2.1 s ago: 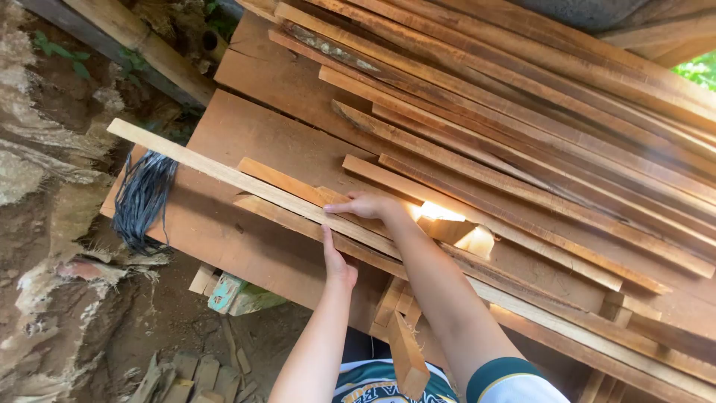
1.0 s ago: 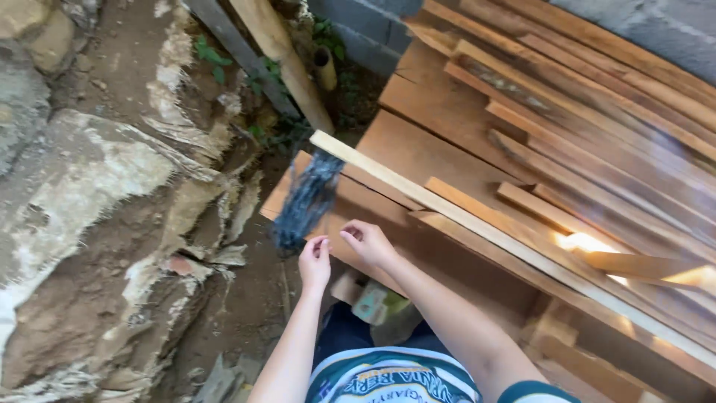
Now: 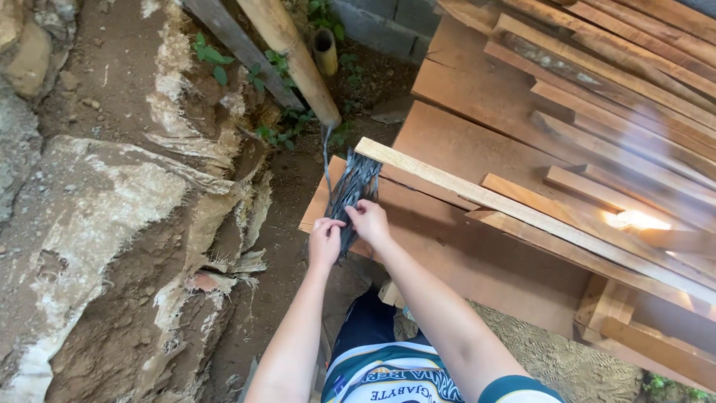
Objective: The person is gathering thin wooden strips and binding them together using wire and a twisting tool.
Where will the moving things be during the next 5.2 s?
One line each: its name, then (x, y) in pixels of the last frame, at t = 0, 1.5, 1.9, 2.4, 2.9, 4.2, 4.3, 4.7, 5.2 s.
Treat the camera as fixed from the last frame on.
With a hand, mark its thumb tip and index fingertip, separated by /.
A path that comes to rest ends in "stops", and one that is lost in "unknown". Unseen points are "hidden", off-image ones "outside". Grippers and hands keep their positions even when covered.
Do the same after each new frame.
dark plastic tie strip: hidden (385, 225) (439, 234) (592, 252) (571, 268) (630, 214) (594, 210) (578, 215) (602, 235)
bundle of thin wooden strips: (571, 241) (571, 241) (571, 241) (571, 241) (577, 275) (668, 276) stops
left hand: (337, 226)/(344, 225) (382, 209)/(387, 204) (446, 271)/(449, 266) (508, 249)/(512, 249) (503, 252)/(515, 247) (612, 225)/(607, 221) (617, 220)/(613, 230) (647, 247)/(639, 249) (644, 207)/(626, 211)
right hand: (347, 210)/(352, 211) (387, 242)/(382, 238) (438, 217)/(427, 211) (584, 213)/(577, 217) (571, 214)/(571, 222) (701, 233)/(666, 211) outside (587, 228)/(579, 227) (599, 239)/(589, 232)

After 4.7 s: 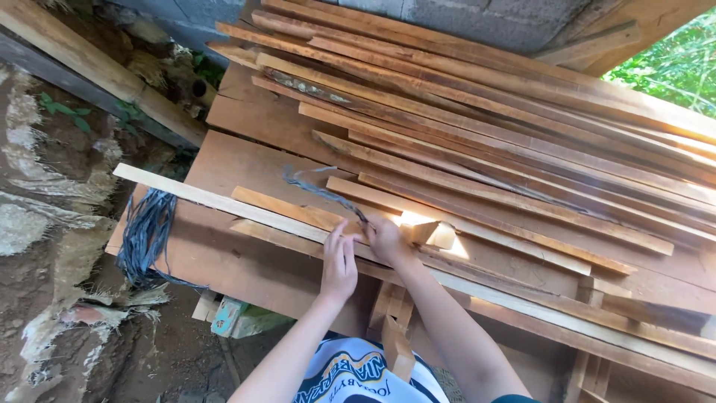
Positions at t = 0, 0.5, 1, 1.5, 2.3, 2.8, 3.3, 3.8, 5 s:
dark plastic tie strip: (358, 215) (363, 232) (370, 230) (365, 231) (363, 230) (362, 238) (361, 239) (365, 234) (367, 229)
left hand: (351, 240)/(361, 243) (383, 202)/(383, 207) (380, 205)/(375, 211) (371, 241)/(368, 244) (363, 234)/(367, 242) (361, 241)/(362, 239) (360, 238)/(361, 235) (368, 235)/(362, 243) (365, 242)/(365, 245)
right hand: (365, 227)/(362, 226) (368, 237)/(363, 230) (366, 221)/(378, 238) (360, 220)/(372, 240) (370, 236)/(362, 228) (377, 240)/(372, 241) (370, 242)/(367, 238) (370, 225)/(364, 228) (366, 213)/(370, 217)

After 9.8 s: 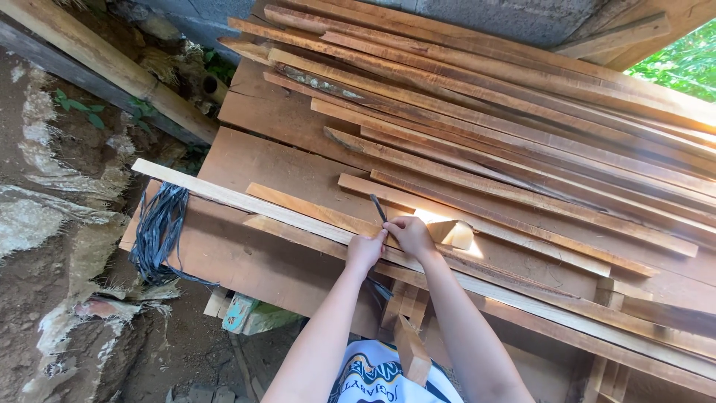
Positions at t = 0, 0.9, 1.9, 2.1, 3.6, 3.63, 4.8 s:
dark plastic tie strip: (385, 229) (380, 246) (380, 227) (386, 219) stops
left hand: (385, 233)/(385, 251) (363, 255)/(368, 275) (379, 181)/(372, 182) (383, 182)/(386, 176) (380, 220)/(380, 220) (380, 219)/(379, 219) (382, 206)/(375, 210)
right hand: (387, 226)/(385, 227) (387, 207)/(382, 215) (377, 216)/(378, 224) (382, 212)/(380, 226) (390, 230)/(385, 231) (391, 230)/(385, 230) (387, 246)/(393, 244)

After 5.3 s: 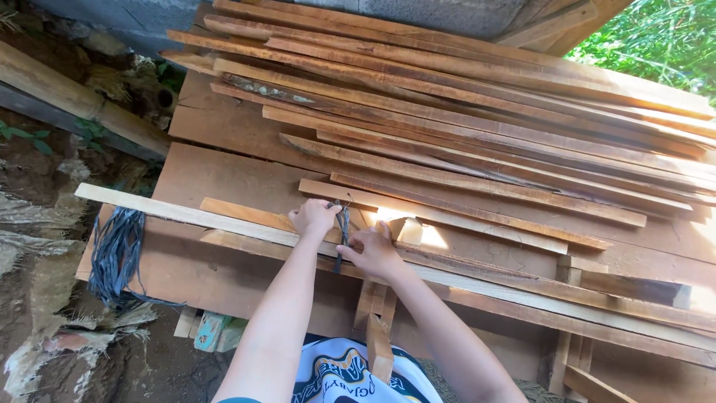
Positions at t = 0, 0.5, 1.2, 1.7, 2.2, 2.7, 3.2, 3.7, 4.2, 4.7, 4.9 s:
dark plastic tie strip: (343, 226) (342, 230) (342, 238) (345, 231) (336, 238) stops
bundle of thin wooden strips: (405, 266) (405, 266) (405, 266) (405, 266) (400, 266) (402, 261) (403, 260) (423, 255) stops
left hand: (339, 208)/(335, 209) (337, 206)/(334, 207) (348, 205)/(344, 203) (347, 226)/(343, 225) (333, 278)/(332, 229) (324, 268)/(329, 220) (323, 269)/(328, 220) (306, 270)/(304, 238) (155, 272)/(156, 267) (132, 257)/(129, 251) (123, 256)/(124, 253)
right hand: (341, 248)/(351, 248) (347, 257)/(355, 254) (339, 220)/(342, 222) (351, 203)/(345, 214) (335, 274)/(352, 226) (345, 277)/(354, 224) (343, 276)/(352, 225) (328, 260)/(353, 204) (178, 259)/(172, 242) (133, 272)/(134, 266) (136, 268)/(138, 261)

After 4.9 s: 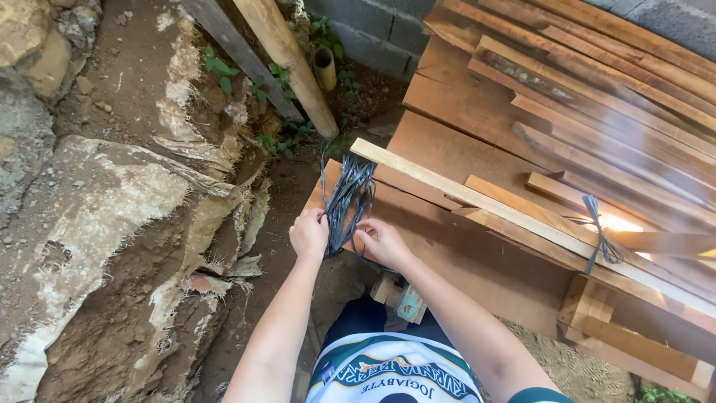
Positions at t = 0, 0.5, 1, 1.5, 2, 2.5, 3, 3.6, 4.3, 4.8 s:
dark plastic tie strip: (362, 227) (382, 211) (467, 208) (653, 273) (699, 324) outside outside (713, 387) stops
bundle of thin wooden strips: (615, 266) (615, 266) (615, 266) (615, 266) (615, 266) (615, 266) (615, 266) (631, 307) stops
left hand: (326, 219)/(324, 216) (370, 255)/(367, 251) (429, 249)/(424, 245) (644, 282)/(632, 285) outside/(700, 300) outside outside/(710, 294) outside/(703, 323) outside/(688, 321) outside/(692, 319)
right hand: (358, 235)/(356, 229) (382, 202)/(374, 206) (479, 213)/(469, 212) (666, 287)/(650, 280) (702, 353)/(691, 345) outside/(710, 356) outside outside outside outside

